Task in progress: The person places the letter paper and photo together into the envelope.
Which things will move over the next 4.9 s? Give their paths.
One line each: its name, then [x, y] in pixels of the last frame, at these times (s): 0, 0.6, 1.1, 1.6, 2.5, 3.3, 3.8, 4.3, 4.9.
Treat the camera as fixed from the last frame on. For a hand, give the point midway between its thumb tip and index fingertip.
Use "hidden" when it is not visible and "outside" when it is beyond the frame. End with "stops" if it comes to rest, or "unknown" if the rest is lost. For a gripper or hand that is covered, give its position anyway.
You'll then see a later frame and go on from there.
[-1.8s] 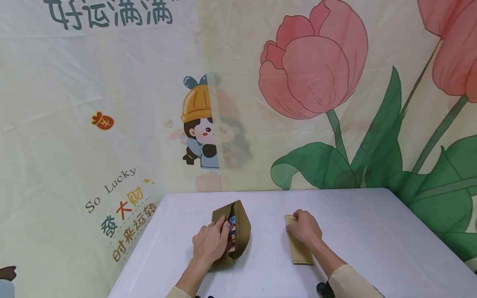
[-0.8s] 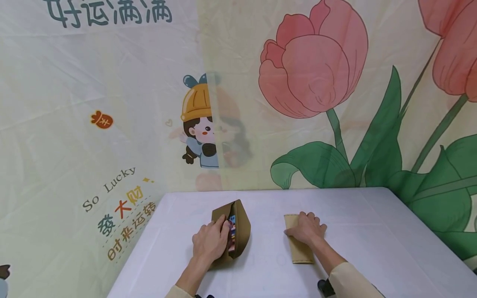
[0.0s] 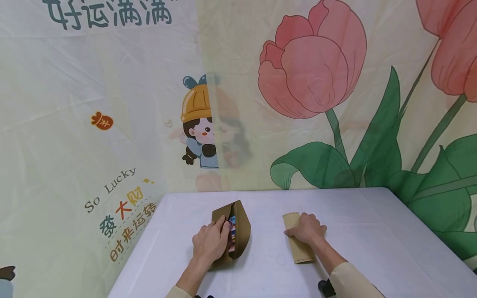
folded beige letter paper: [298, 238] [298, 235] [297, 237] [290, 232] [281, 227] [266, 216] [258, 216] [251, 222] [246, 229]
right hand: [292, 230] [293, 226] [294, 224] [290, 223] [285, 220] [270, 212] [263, 211] [254, 215] [248, 221]

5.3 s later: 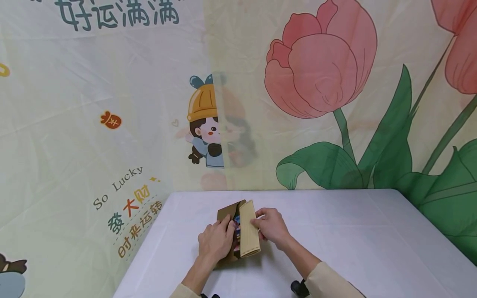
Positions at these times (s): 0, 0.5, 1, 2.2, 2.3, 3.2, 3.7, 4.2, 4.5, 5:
folded beige letter paper: [249, 228] [246, 230] [246, 227] [241, 229] [240, 229] [235, 230] [235, 230] [235, 230] [235, 230] hidden
right hand: [250, 221] [248, 223] [248, 220] [244, 222] [243, 222] [240, 225] [238, 225] [241, 223] [247, 221] [252, 224]

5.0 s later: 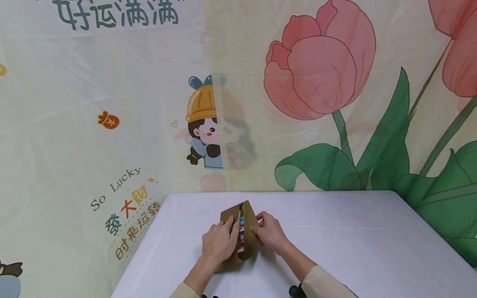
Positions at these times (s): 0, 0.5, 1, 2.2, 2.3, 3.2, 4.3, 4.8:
gold-brown envelope: [238, 236] [245, 241] [245, 244] [245, 246] [244, 246] [239, 246] [249, 244] [249, 245]
left hand: [234, 221] [244, 227] [246, 233] [241, 234] [239, 235] [230, 239] [240, 242] [241, 244]
right hand: [251, 226] [258, 233] [257, 236] [255, 234] [253, 231] [246, 232] [250, 231] [253, 233]

